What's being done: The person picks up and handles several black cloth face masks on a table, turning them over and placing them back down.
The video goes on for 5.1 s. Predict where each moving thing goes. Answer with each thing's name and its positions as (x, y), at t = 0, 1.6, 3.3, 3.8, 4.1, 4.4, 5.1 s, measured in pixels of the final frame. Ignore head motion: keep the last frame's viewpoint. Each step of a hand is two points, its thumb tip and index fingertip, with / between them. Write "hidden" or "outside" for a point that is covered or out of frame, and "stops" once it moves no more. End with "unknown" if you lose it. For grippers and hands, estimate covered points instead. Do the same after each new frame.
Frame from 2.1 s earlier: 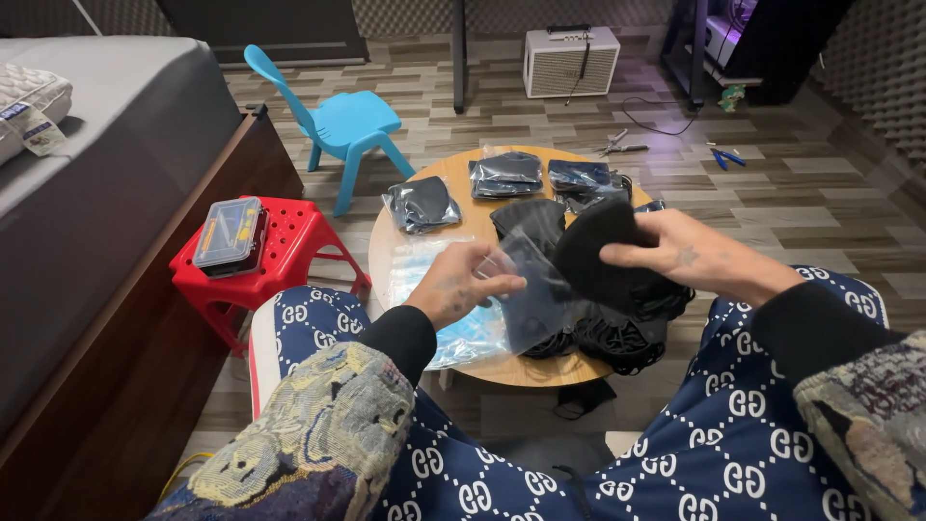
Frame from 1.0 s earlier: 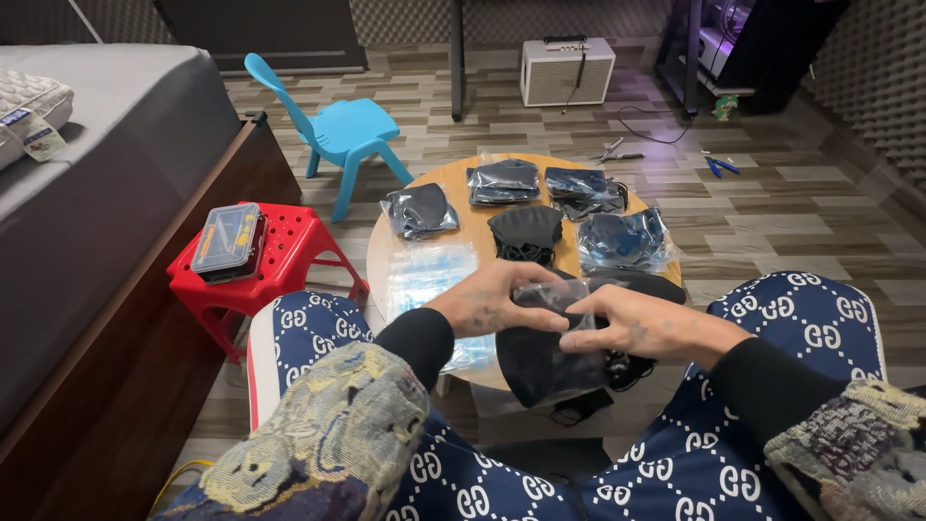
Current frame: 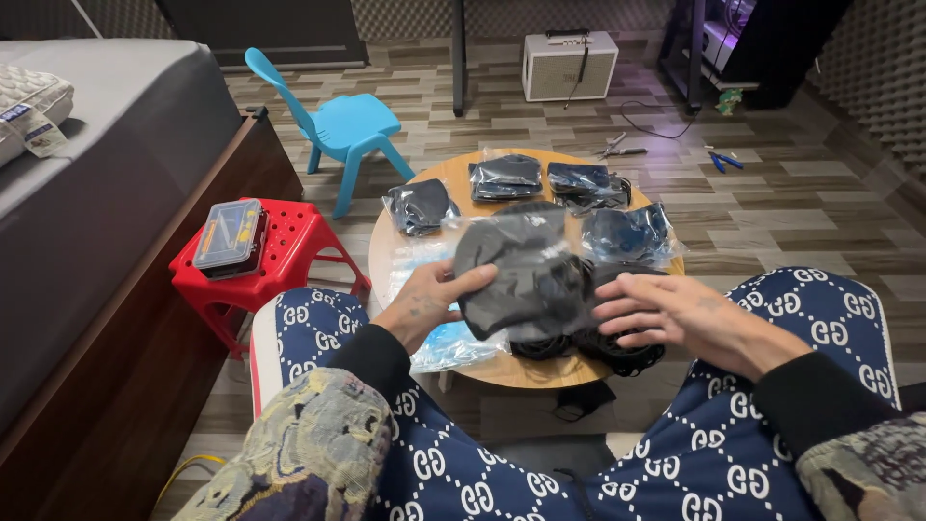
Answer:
left hand: (499, 272)/(491, 270) (501, 290)/(491, 302) (471, 301)/(463, 317) (450, 279)/(447, 324) (435, 272)/(447, 310) (441, 280)/(443, 326) (450, 286)/(441, 338)

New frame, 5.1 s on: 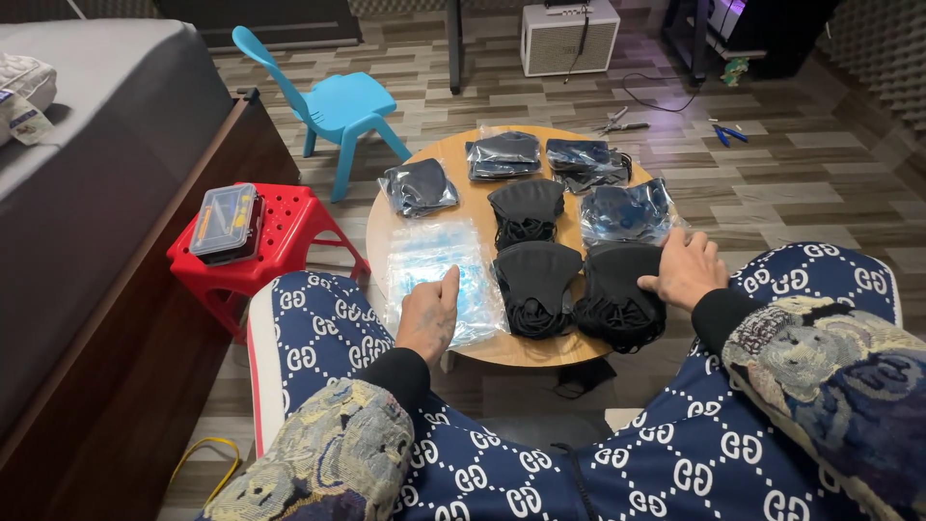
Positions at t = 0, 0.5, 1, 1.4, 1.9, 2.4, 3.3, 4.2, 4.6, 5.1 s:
black cloth face mask: (622, 275) (633, 262) (619, 265) (540, 315) (499, 318) (504, 322) (484, 290) hidden hidden hidden
black cloth face mask: hidden hidden hidden (637, 268) (637, 268) (630, 270) (540, 329) (534, 323) (543, 313) (529, 319)
left hand: (452, 264)/(444, 316) (459, 264)/(450, 312) (513, 282)/(499, 297) (548, 290)/(545, 309) (491, 295)/(486, 305) (491, 299)/(485, 309) (508, 282)/(501, 303) (521, 270)/(516, 304) (499, 271)/(512, 271) (517, 290)/(513, 306)
right hand: (642, 281)/(671, 251) (667, 251)/(677, 243) (647, 255)/(641, 243) (562, 309)/(554, 302) (644, 273)/(656, 250) (650, 275)/(673, 248) (570, 301)/(557, 299) (557, 303)/(554, 319) (565, 297)/(554, 316) (552, 292)/(546, 306)

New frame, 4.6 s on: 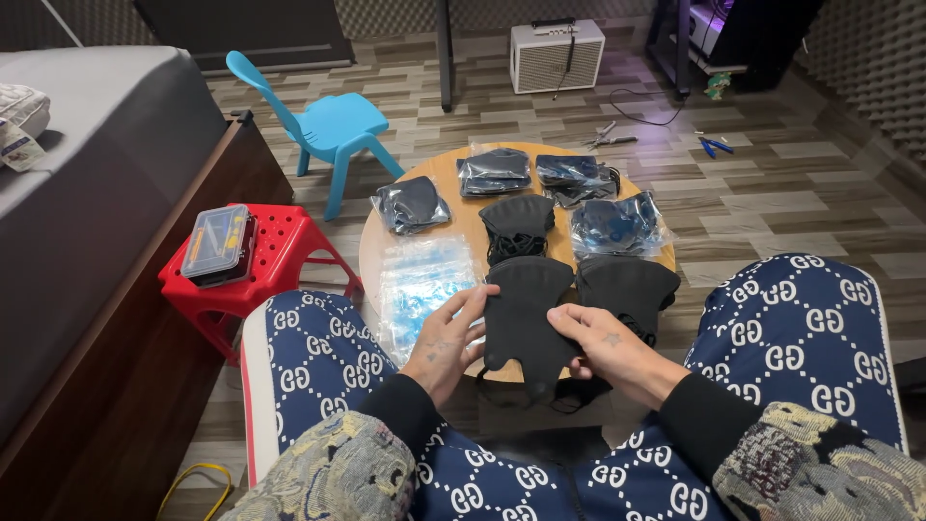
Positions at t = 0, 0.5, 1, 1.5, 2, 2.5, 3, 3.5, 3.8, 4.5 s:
black cloth face mask: (527, 333) (514, 338) (481, 337) (485, 338) (483, 334) hidden hidden hidden hidden hidden
black cloth face mask: (627, 285) (627, 285) (627, 285) (611, 285) (610, 289) (514, 355) (516, 355) (525, 345) (530, 331) (528, 333)
left hand: (485, 289)/(499, 288) (504, 307)/(502, 322) (471, 306)/(464, 324) (477, 307)/(470, 325) (476, 301)/(473, 319) (513, 312)/(508, 327) (486, 272)/(505, 311) (501, 296)/(509, 319) (486, 290)/(498, 291) (489, 288)/(507, 294)
right hand: (552, 312)/(542, 331) (540, 307)/(534, 321) (624, 292)/(643, 261) (638, 274)/(655, 260) (650, 258)/(641, 255) (547, 337)/(551, 334) (549, 332)/(554, 329) (554, 317)/(545, 329) stops

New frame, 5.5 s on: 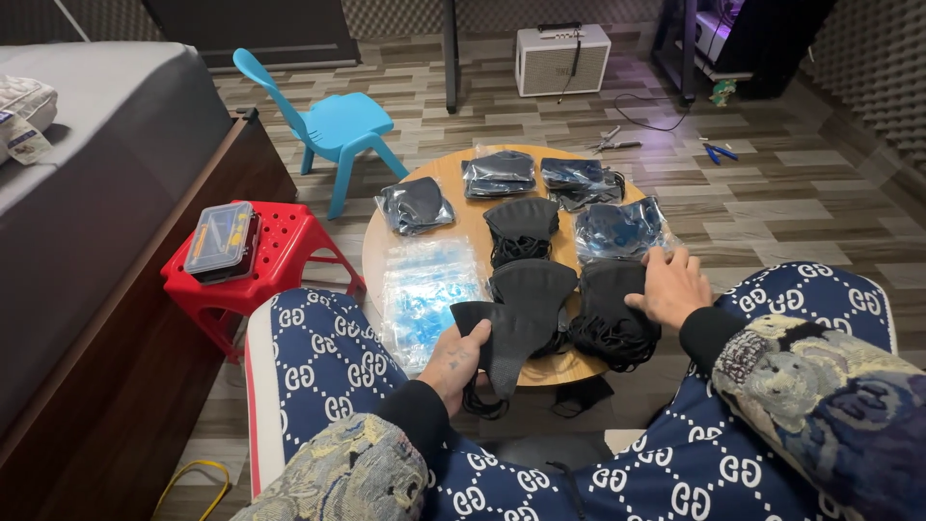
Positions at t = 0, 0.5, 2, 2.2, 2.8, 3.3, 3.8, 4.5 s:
black cloth face mask: (613, 289) (615, 289) (536, 358) (541, 348) (541, 350) (544, 337) (535, 340) (505, 342)
left hand: (493, 315)/(484, 318) (493, 317)/(486, 320) (533, 325)/(527, 338) (519, 302)/(526, 330) (514, 299)/(519, 319) (496, 287)/(513, 295) (524, 294)/(537, 310) (501, 319)/(498, 330)
right hand: (627, 297)/(648, 263) (641, 281)/(660, 263) (559, 333)/(565, 334) (560, 325)/(566, 327) (560, 317)/(555, 343) (561, 313)/(546, 338) (559, 303)/(550, 323) (631, 296)/(642, 264)

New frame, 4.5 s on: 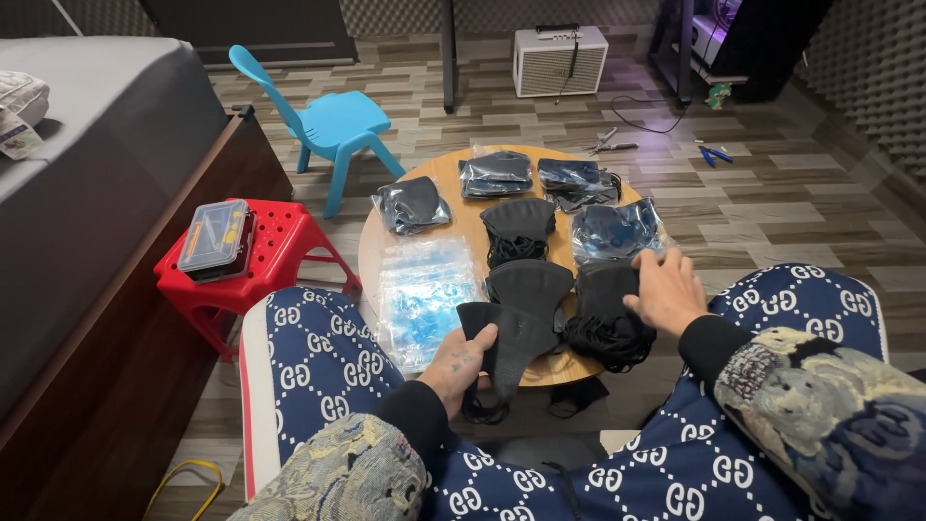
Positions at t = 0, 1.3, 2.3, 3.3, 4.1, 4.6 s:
black cloth face mask: (609, 291) (605, 313) (535, 347) (537, 337) (505, 342) (504, 343)
left hand: (498, 319)/(495, 330) (495, 307)/(487, 318) (512, 291)/(517, 328) (492, 288)/(514, 294) (491, 313)/(487, 328) (491, 315)/(486, 328)
right hand: (627, 297)/(638, 265) (630, 284)/(615, 278) (551, 322)/(553, 316) (560, 311)/(546, 332) (628, 293)/(644, 263) (635, 292)/(653, 266)

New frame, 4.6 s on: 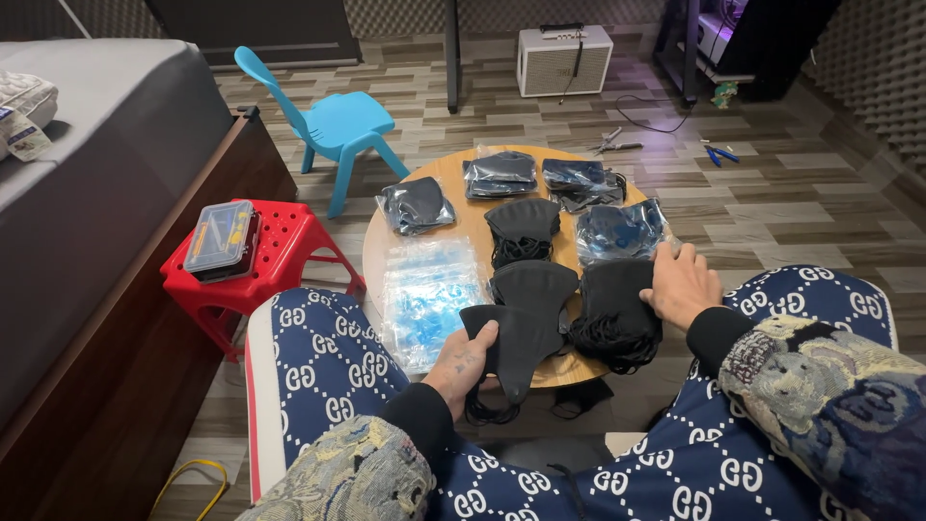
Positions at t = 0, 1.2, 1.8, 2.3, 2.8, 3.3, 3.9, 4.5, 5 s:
black cloth face mask: (618, 289) (622, 301) (538, 357) (546, 350) (551, 342) (554, 342) (537, 344) (504, 343) (507, 344)
left hand: (497, 315)/(491, 328) (492, 304)/(486, 317) (530, 315)/(527, 332) (512, 295)/(516, 324) (495, 289)/(512, 286) (501, 290)/(518, 295) (527, 321)/(523, 335) (499, 316)/(489, 325) (501, 317)/(493, 326)
right hand: (641, 293)/(660, 266) (645, 276)/(639, 268) (563, 335)/(571, 331) (563, 320)/(571, 315) (570, 313)/(557, 327) (570, 314)/(554, 329) (564, 311)/(559, 322) (628, 307)/(647, 267) (652, 282)/(662, 272)

